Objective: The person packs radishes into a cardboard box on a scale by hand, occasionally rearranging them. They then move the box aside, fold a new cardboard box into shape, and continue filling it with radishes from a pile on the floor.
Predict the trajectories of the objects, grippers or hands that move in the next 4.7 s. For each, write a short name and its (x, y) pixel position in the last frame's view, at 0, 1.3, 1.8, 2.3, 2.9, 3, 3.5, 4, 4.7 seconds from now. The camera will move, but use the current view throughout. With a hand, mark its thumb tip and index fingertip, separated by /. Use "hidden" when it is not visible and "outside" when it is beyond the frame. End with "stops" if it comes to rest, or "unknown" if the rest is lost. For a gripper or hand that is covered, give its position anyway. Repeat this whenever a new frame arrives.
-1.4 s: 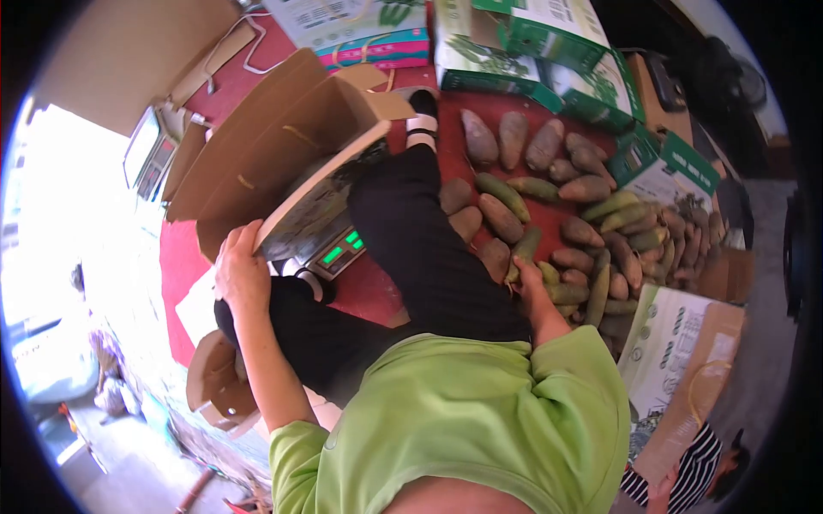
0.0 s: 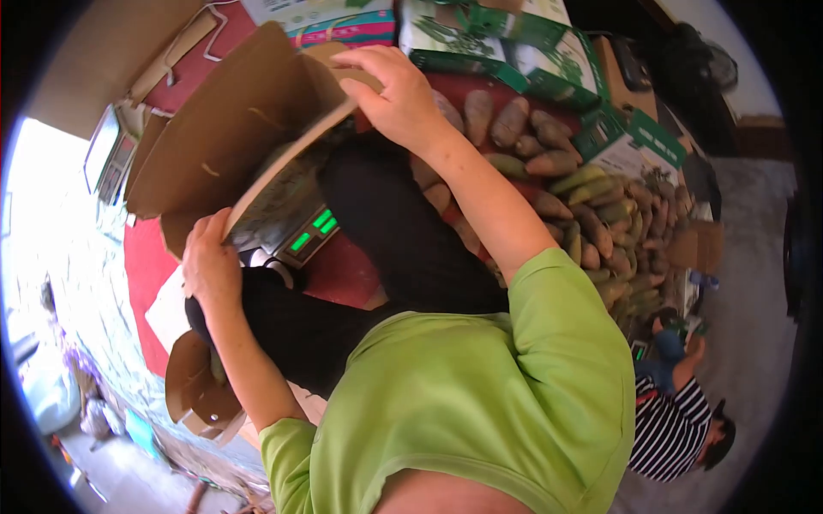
green and white cardboard radish box: (251, 148) (272, 148) (270, 144) (257, 153) (253, 153) (260, 149) (260, 151) (270, 152) (272, 149)
green radish: hidden (575, 241) (573, 240) (561, 231) (445, 55) (335, 28) hidden hidden hidden
long yellow-green radish: hidden hidden hidden hidden hidden hidden (558, 242) (558, 242) (529, 234)
right hand: (350, 85)/(344, 60) (564, 256)/(584, 250) (560, 259)/(576, 251) (554, 242)/(569, 225) (438, 72)/(456, 24) (327, 66)/(337, 6) (325, 112)/(323, 87) (498, 211)/(501, 203) (534, 260)/(543, 248)

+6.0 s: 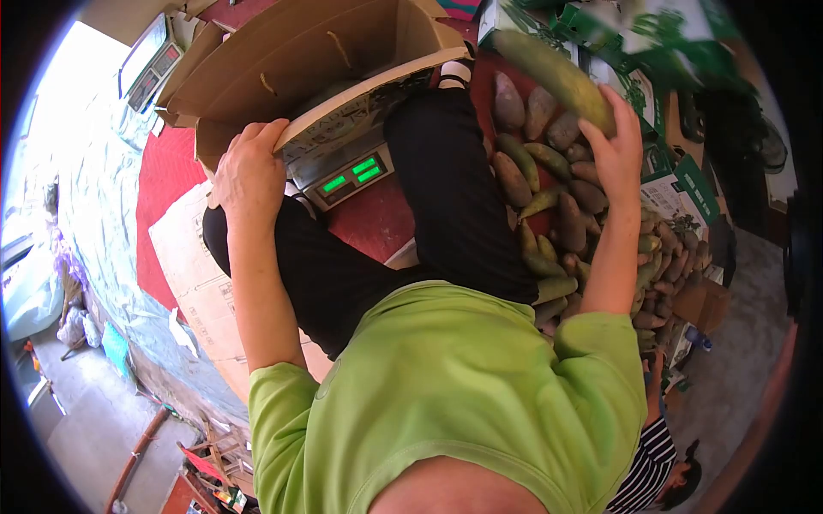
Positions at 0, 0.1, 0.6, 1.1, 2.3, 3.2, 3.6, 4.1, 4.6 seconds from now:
green and white cardboard radish box: (315, 90) (317, 89) (326, 81) (344, 71) (346, 71) (326, 79) (326, 78) (328, 78) (347, 75)
long yellow-green radish: (556, 77) (538, 54) (327, 85) (327, 85) (327, 85) (327, 85) (327, 85) (327, 85) hidden
long green radish: hidden hidden hidden (537, 293) (537, 293) (542, 286) (572, 214) (500, 1) hidden
right hand: (586, 122)/(602, 85) (573, 97)/(585, 57) (427, 42)/outside (538, 212)/(542, 205) (571, 275)/(583, 273) (553, 269)/(571, 262) (579, 203)/(599, 190) outside (520, 153)/(528, 145)

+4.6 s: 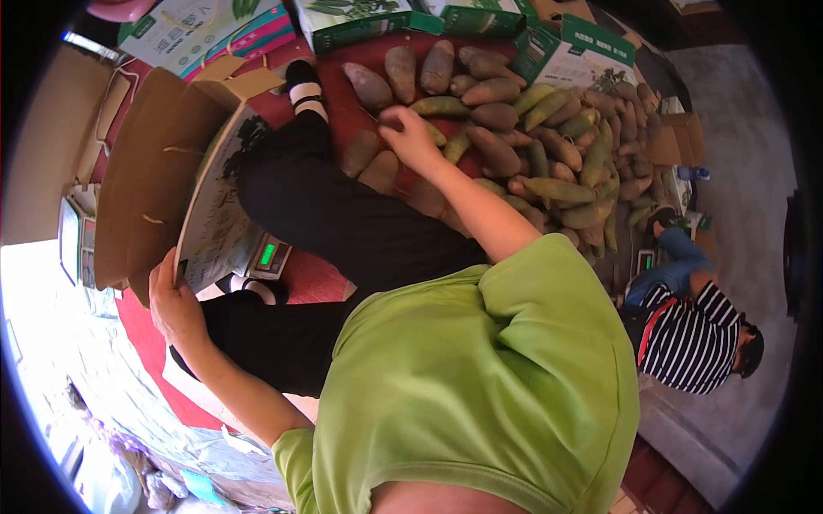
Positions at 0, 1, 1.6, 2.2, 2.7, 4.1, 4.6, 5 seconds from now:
green and white cardboard radish box: (186, 186) (192, 180) (189, 178) (181, 179) (169, 188) (193, 184) (193, 181) (183, 184)
green radish: (559, 190) (559, 190) (554, 181) (464, 107) (238, 28) (183, 186) stops
right hand: (382, 131)/(385, 117) (539, 185)/(536, 178) (519, 181)/(523, 162) (456, 113)/(471, 86) (203, 43)/outside (531, 207)/(532, 200) (486, 210)/(478, 197) (484, 209)/(476, 198)

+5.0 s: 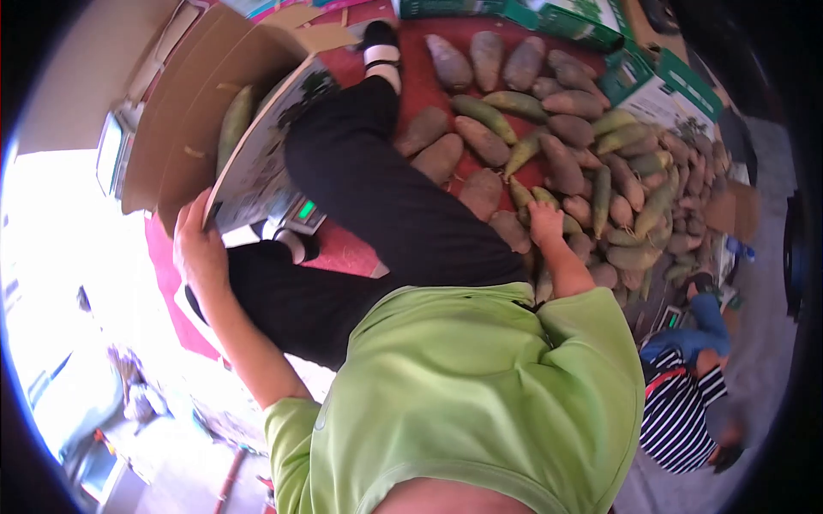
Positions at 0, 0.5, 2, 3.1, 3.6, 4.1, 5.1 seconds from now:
green and white cardboard radish box: (231, 128) (238, 145) (236, 151) (235, 153) (239, 151) (239, 142) (235, 146)
green radish: (556, 218) (518, 194) (533, 200) (534, 199) (535, 200) (490, 63) hidden
right hand: (537, 222)/(532, 208) (520, 211)/(520, 181) (502, 208)/(494, 182) (502, 208)/(495, 181) (504, 203)/(497, 176) (479, 84)/(491, 40) outside

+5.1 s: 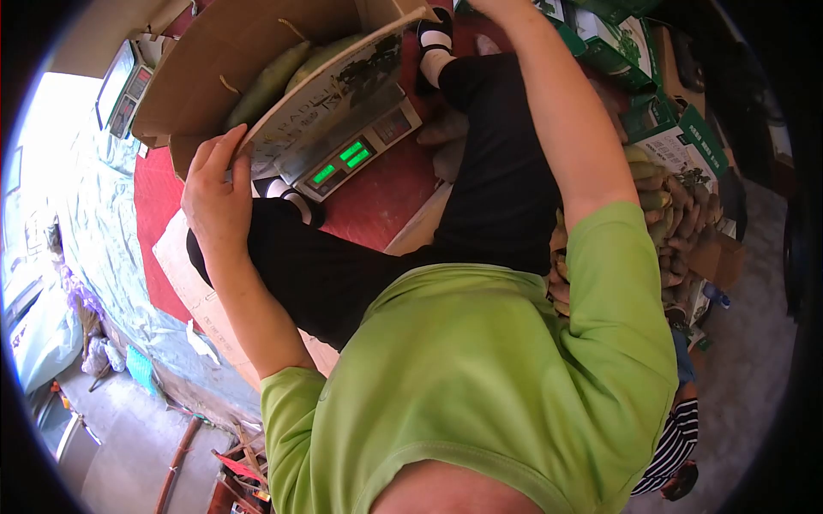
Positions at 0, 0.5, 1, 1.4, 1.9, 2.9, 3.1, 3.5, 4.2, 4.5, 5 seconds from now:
green and white cardboard radish box: (285, 84) (282, 83) (282, 83) (282, 83) (279, 67) (221, 93) (164, 166) (183, 295) (261, 346) (222, 373) (222, 373)
left hand: (242, 152)/(242, 129) (226, 138)/(214, 121) (203, 140)/(191, 123) (124, 186)/(117, 170) (189, 158)/(184, 181) (172, 203)/(180, 217) (160, 269)/(171, 274) (218, 358)/(217, 359) (219, 392)/(223, 390) (189, 389)/(191, 385) (181, 208)/(187, 201)
right hand: outside outside outside outside (368, 0)/outside (313, 9)/(333, 5) (229, 60)/(249, 49) (199, 213)/(203, 199) (230, 252)/(232, 244) (196, 174)/(195, 174) outside

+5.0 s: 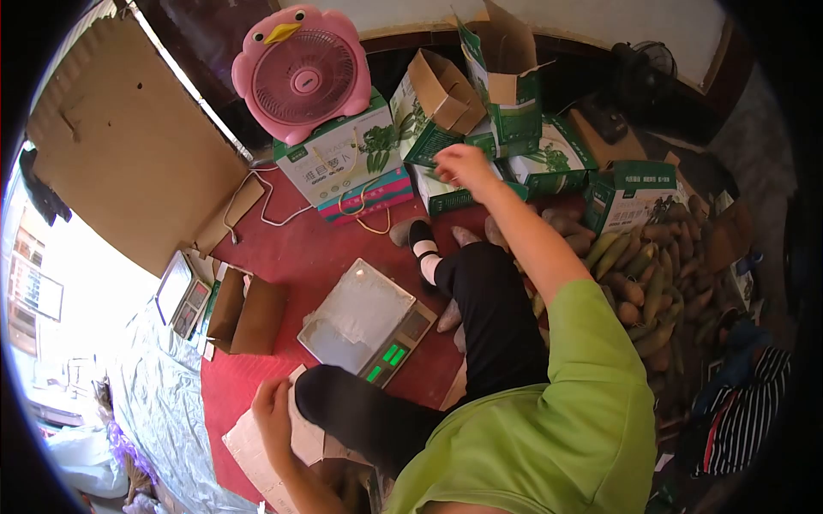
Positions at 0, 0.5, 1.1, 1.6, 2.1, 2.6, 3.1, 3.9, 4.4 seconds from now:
green and white cardboard radish box: (504, 75) (504, 75) (501, 61) (516, 85) (448, 101) (270, 229) (307, 305) (324, 308) (333, 304)
left hand: (284, 386)/(287, 383) (356, 348)/(353, 346) (359, 346)/(355, 343) (358, 347)/(355, 344) (354, 352)/(351, 347) (352, 355)/(349, 349) (349, 359)/(345, 354) (327, 338)/(314, 314) (324, 338)/(317, 328)
right hand: (438, 159)/(436, 160) (522, 103)/(519, 98) (513, 75)/(509, 84) (507, 40)/(510, 46) (455, 100)/(433, 73) (286, 219)/(284, 222) (352, 228)/(355, 237) (377, 254)/(374, 238) (395, 198)/(390, 191)

